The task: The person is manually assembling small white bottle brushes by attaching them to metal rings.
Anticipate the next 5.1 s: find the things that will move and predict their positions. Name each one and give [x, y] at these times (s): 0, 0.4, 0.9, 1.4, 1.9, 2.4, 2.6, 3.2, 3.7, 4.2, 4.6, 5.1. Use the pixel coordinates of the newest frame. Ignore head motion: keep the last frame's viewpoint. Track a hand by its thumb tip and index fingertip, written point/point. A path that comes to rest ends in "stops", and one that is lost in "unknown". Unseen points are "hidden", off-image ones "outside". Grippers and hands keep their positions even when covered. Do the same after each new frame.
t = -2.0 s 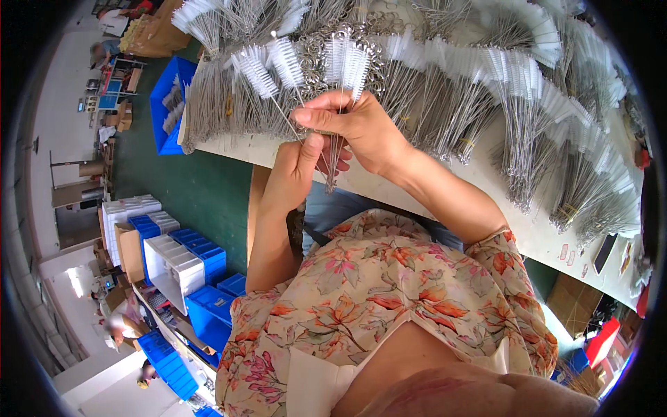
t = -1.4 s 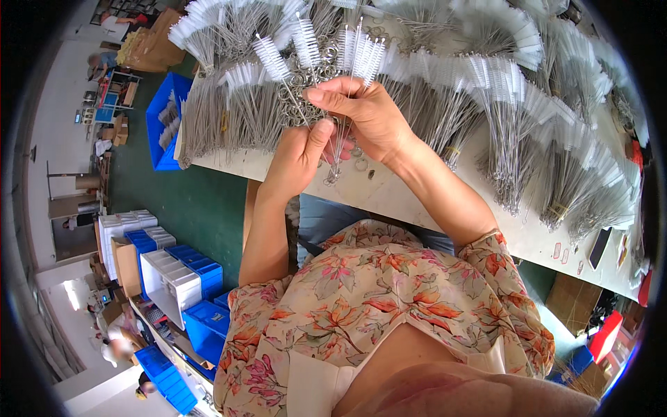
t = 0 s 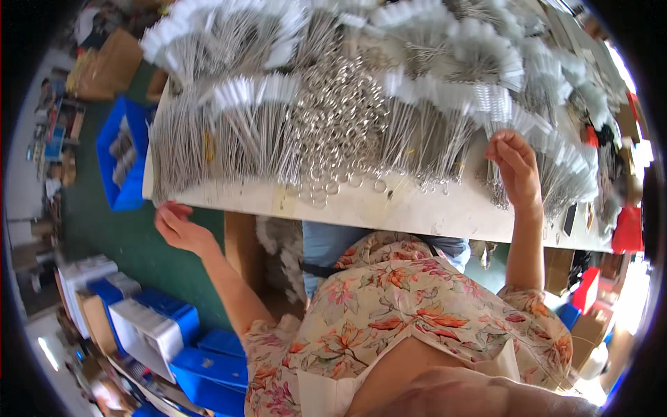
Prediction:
bunch of large white bottle brushes: hidden hidden hidden hidden hidden hidden hidden hidden hidden [450, 72] [403, 216] [410, 218]
left hand: [172, 204]/[176, 197] [246, 28]/[243, 26] [258, 27]/[251, 29] [236, 10]/[241, 10] [294, 36]/[281, 37] [282, 24]/[280, 28] outside/[280, 1] [288, 68]/[294, 68] [292, 125]/[305, 127] [443, 110]/[444, 101] [420, 182]/[427, 174] [414, 236]/[416, 188]
right hand: [503, 144]/[495, 138] [496, 82]/[490, 76] [438, 24]/[441, 27] [520, 1]/[515, 1] [531, 69]/[530, 70] [516, 86]/[517, 83] [511, 91]/[512, 88] [575, 74]/[573, 70] [554, 78]/[554, 80] [466, 89]/[445, 88] [436, 140]/[422, 138] [412, 215]/[407, 215]

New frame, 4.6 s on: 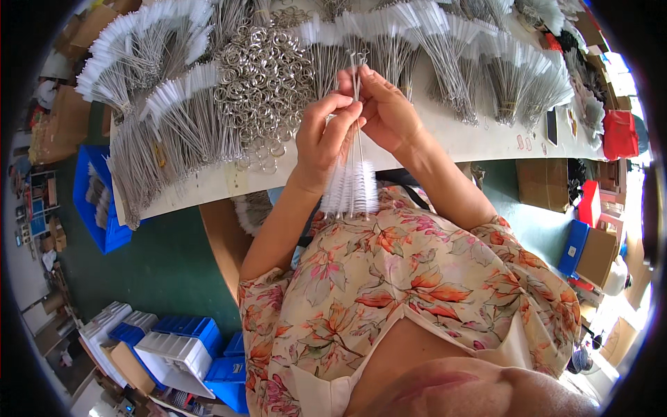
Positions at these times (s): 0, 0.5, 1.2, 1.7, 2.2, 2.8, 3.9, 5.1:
bunch of large white bottle brushes: [351, 162] [364, 163] [436, 145] [357, 126] [372, 135] [380, 127] [375, 136] [419, 138]
metal ring: hidden hidden hidden [297, 109] [301, 130] [296, 145] [289, 138] [347, 148]
left hand: [358, 119]/[358, 107] [368, 180]/[354, 126] [277, 105]/[277, 99] [290, 106]/[290, 99] [295, 122]/[298, 108] [298, 148]/[296, 119] [281, 146]/[280, 115] [139, 150]/[135, 156]
right hand: [364, 70]/[346, 73] [361, 157]/[357, 160] [380, 145]/[380, 142] [315, 121]/[312, 123] [320, 149]/[315, 138] [329, 159]/[323, 152] [304, 131]/[300, 124] [364, 128]/[360, 121]

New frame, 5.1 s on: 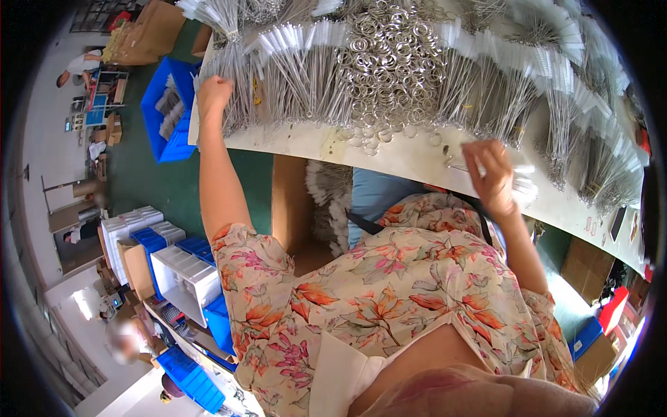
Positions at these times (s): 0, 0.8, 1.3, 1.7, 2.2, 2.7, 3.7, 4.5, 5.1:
metal ring: [448, 164] [448, 164] [448, 164] [448, 164] [448, 164] hidden hidden [448, 157] [432, 149]
bunch of thin white bottle brushes: hidden hidden hidden [399, 57] [480, 88] [464, 85] [461, 183] [559, 219] [464, 186]
left hand: [232, 81]/[226, 85] [270, 94]/[265, 96] [239, 91]/[241, 88] [385, 85]/[398, 80] [466, 118]/[479, 130] [454, 115]/[467, 129] [485, 149]/[495, 139] [459, 168]/[451, 153] [436, 148]/[442, 143]
right hand: [470, 150]/[469, 143] [472, 61]/[478, 63] [595, 94]/[585, 86] [562, 109]/[562, 107] [623, 134]/[622, 127] [627, 192]/[629, 193] [510, 106]/[492, 102] [528, 201]/[525, 201] [453, 176]/[453, 170]

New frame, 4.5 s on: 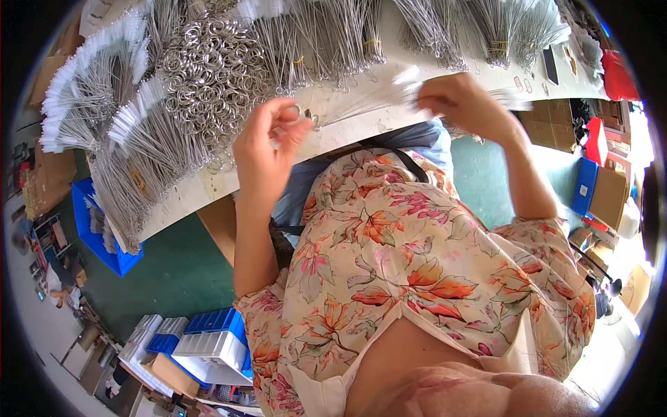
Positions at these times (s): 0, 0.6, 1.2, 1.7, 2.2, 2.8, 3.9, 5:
bunch of large white bottle brushes: [377, 96] [399, 102] [316, 148] [310, 139] [291, 136] [293, 130] [294, 133] [235, 225]
metal ring: [311, 121] [287, 125] [280, 129] [269, 116] [259, 98] [260, 72] [271, 72] hidden
bunch of thin white bottle brushes: [479, 101] [340, 140] [315, 119] [298, 127] [286, 124] [284, 123] [289, 136] [240, 220]
left hand: [320, 127]/[303, 118] [280, 126]/[281, 118] [278, 140]/[261, 105] [258, 120]/[255, 92] [242, 91]/[253, 77] [224, 76]/[239, 66] [269, 154]/[269, 139] [249, 221]/[242, 207]
right hand: [430, 104]/[429, 106] [321, 139]/[317, 133] [302, 123]/[294, 130] [288, 125]/[282, 119] [283, 96]/[275, 92] [272, 101]/[270, 88] [240, 116]/[237, 112] [283, 274]/[249, 262]

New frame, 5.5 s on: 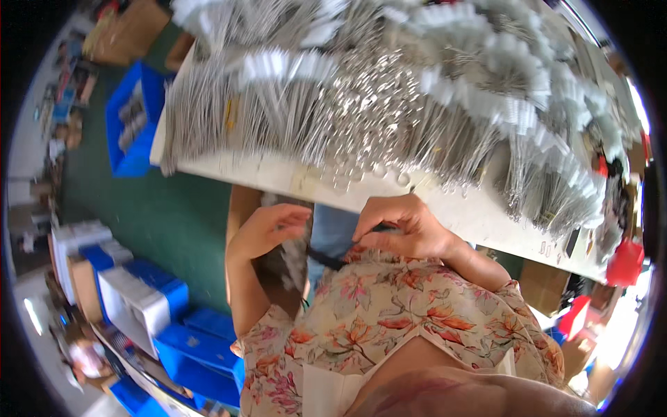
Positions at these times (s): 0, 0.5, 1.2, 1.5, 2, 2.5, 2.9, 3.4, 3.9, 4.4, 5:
bunch of large white bottle brushes: hidden hidden hidden hidden hidden hidden [541, 83] [522, 85] [479, 92] [363, 135] [400, 181]
left hand: [302, 228]/[305, 210] outside outside outside [335, 25]/[327, 30] [274, 67]/[280, 63] [292, 109]/[306, 96] [348, 132]/[357, 117] [416, 149]/[422, 141] [418, 137]/[415, 127] [433, 207]/[432, 122]
right hand: [370, 241]/[364, 237] [486, 143]/[481, 135] [431, 36]/[434, 33] [451, 11]/[452, 13] [579, 90]/[576, 88] [577, 100]/[577, 100] [542, 94]/[546, 96] [579, 88]/[580, 88] [469, 93]/[447, 102] [458, 143]/[450, 121] [407, 184]/[398, 186]

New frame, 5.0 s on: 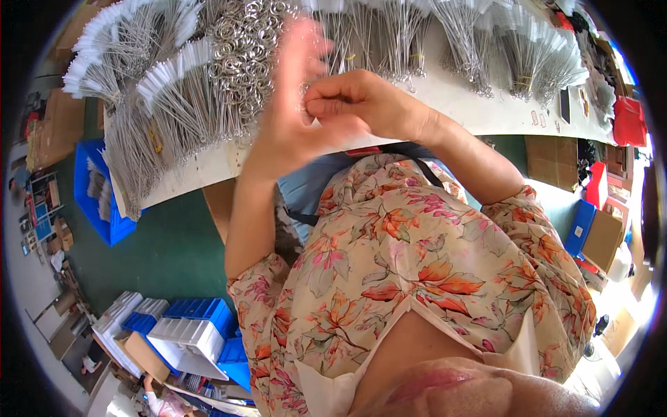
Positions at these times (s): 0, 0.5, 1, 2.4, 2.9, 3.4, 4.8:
bunch of large white bottle brushes: [313, 107] [473, 100] [381, 116] [411, 99] [345, 111] [325, 124] [399, 114]
metal ring: hidden hidden [325, 109] [322, 123] [302, 118] [296, 121] [338, 132]
left hand: [350, 114]/[292, 29] [352, 148]/[345, 138] [304, 111]/[322, 111] [313, 120]/[320, 104] [298, 130]/[278, 94] [290, 131]/[283, 99] [134, 142]/[131, 144]
right hand: [319, 107]/[316, 114] [412, 133]/[409, 131] [362, 115]/[355, 118] [352, 151]/[342, 140] [331, 106]/[319, 111] [310, 119]/[302, 118] [351, 132]/[345, 127]

